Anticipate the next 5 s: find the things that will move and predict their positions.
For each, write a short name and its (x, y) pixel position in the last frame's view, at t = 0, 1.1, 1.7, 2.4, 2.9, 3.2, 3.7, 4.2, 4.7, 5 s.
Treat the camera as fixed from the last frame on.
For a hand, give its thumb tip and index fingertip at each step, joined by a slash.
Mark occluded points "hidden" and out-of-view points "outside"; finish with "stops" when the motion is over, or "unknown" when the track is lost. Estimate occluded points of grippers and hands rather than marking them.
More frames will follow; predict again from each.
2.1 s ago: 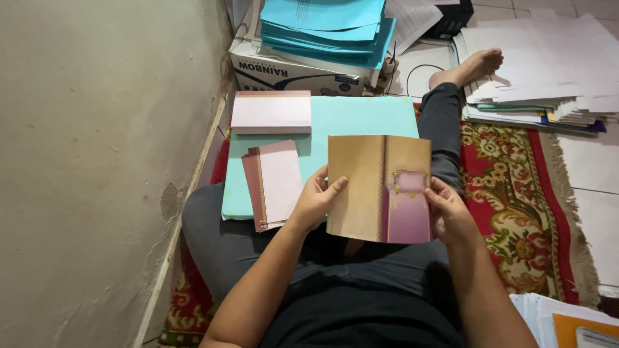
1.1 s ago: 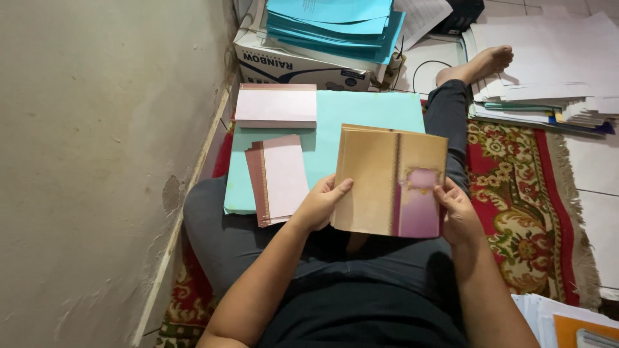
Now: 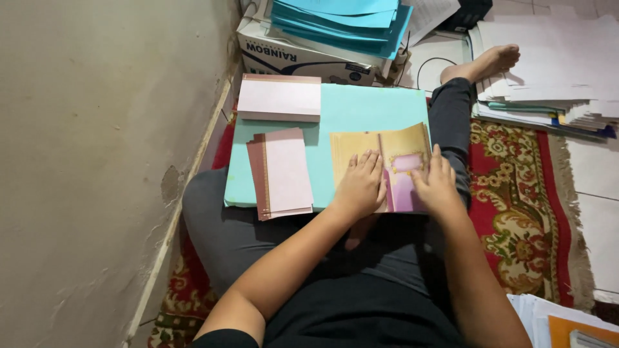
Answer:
stack of unfolded gold and purple cards: (385, 168) (400, 164) stops
gold and pink invitation card: (383, 170) (357, 171) (358, 172) (361, 174) (358, 173) (360, 173) (361, 173) (359, 174) (302, 174) (286, 175)
left hand: (386, 183)/(382, 158) (372, 180)/(366, 156) (372, 180)/(366, 154) (379, 156)/(379, 136) (372, 167)/(368, 143) (371, 169)/(366, 145) (381, 152)/(380, 133) (386, 217)/(382, 181) (313, 206)/(332, 188) (332, 215)/(321, 182)
right hand: (414, 172)/(437, 145) (386, 179)/(372, 156) (383, 184)/(377, 160) (386, 194)/(381, 166) (393, 214)/(379, 185) (380, 159)/(372, 135) (389, 211)/(382, 181) (385, 159)/(377, 140) (384, 156)/(380, 146) (410, 168)/(419, 156)

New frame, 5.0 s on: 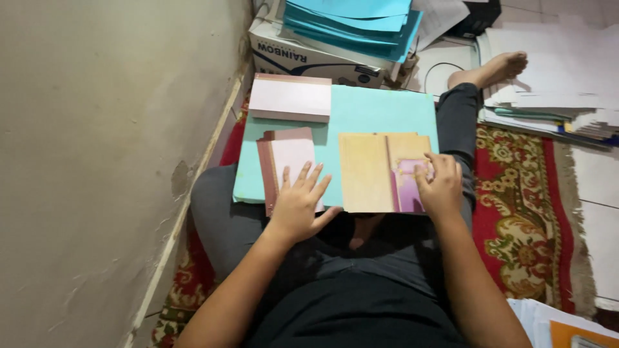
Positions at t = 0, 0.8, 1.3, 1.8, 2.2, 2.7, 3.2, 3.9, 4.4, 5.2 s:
gold and pink invitation card: (387, 172) (390, 168) (364, 170) (363, 171) (363, 171) (365, 170) (364, 171) (365, 171) (362, 170) (361, 186)
left hand: (340, 210)/(330, 177) (380, 186)/(384, 166) (380, 172)/(381, 148) (376, 173)/(376, 146) (377, 172)/(375, 145) (384, 155)/(386, 135) (379, 156)/(379, 132) (379, 154)/(381, 132) (382, 183)/(379, 157) (388, 194)/(389, 169)
right hand: (417, 167)/(426, 156) (418, 171)/(396, 167) (392, 200)/(382, 180) (391, 170)/(378, 144) (390, 177)/(383, 153) (395, 204)/(389, 172) (390, 171)/(385, 147) (390, 165)/(385, 141) (387, 170)/(383, 146) (399, 197)/(390, 169)

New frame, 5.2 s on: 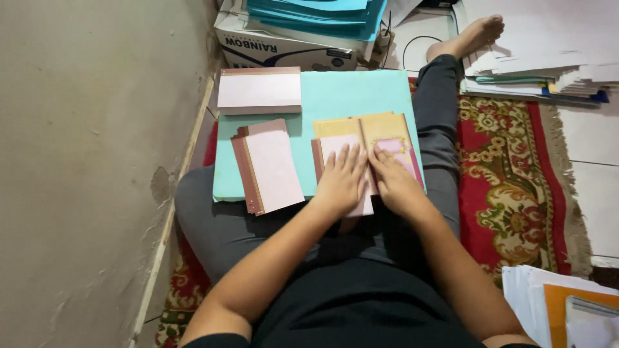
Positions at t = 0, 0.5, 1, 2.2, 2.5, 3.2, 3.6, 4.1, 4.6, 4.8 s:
gold and pink invitation card: (342, 175) (339, 170) (269, 164) stops
gold and pink invitation card: hidden hidden (366, 155) (353, 157) (343, 161) (345, 163) stops
left hand: (367, 180)/(367, 155) (348, 206)/(365, 187) (315, 209)/(317, 177) (342, 160)/(353, 132) (354, 164)/(357, 139) (352, 163)/(346, 138) (357, 157)/(349, 132) (359, 152)/(351, 128) (356, 151)/(347, 126) (354, 152)/(346, 127)
right hand: (381, 181)/(369, 154) (377, 179)/(368, 154) (386, 172)/(386, 148) (364, 183)/(363, 167) (380, 186)/(364, 169) (380, 187)/(363, 159) (370, 155)/(358, 130) (375, 171)/(368, 145) (373, 171)/(364, 145) (366, 144)/(356, 120)

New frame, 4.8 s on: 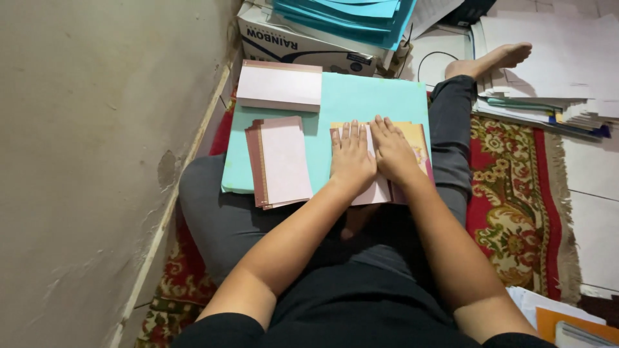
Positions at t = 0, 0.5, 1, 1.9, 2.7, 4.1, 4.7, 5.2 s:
gold and pink invitation card: (360, 163) (358, 164) (355, 162) (356, 162) (282, 161) stops
gold and pink invitation card: hidden hidden hidden hidden (381, 161) (357, 161) stops
left hand: (368, 154)/(363, 128) (382, 161)/(386, 140) (374, 167)/(367, 141) (380, 182)/(382, 159) (316, 205)/(316, 168) (367, 161)/(364, 129) (369, 163)/(364, 139) (370, 158)/(368, 134)
right hand: (378, 147)/(372, 123) (395, 203)/(385, 173) (394, 196)/(381, 166) (389, 181)/(381, 159) (385, 186)/(382, 163) (386, 189)/(374, 174) (384, 172)/(373, 146) (377, 147)/(373, 123)

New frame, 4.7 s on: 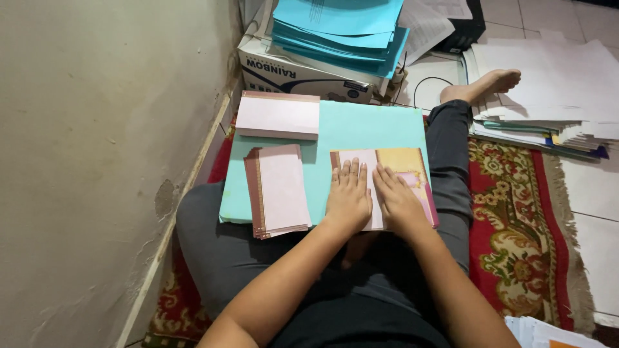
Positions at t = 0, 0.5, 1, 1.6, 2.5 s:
left hand: (369, 191)/(364, 166) (370, 186)/(367, 161) (372, 171)/(369, 149) (369, 171)/(365, 148) (359, 237)/(375, 214)
right hand: (384, 199)/(373, 173) (377, 173)/(372, 150) (383, 193)/(375, 166) (379, 176)/(372, 153) (390, 219)/(386, 193)

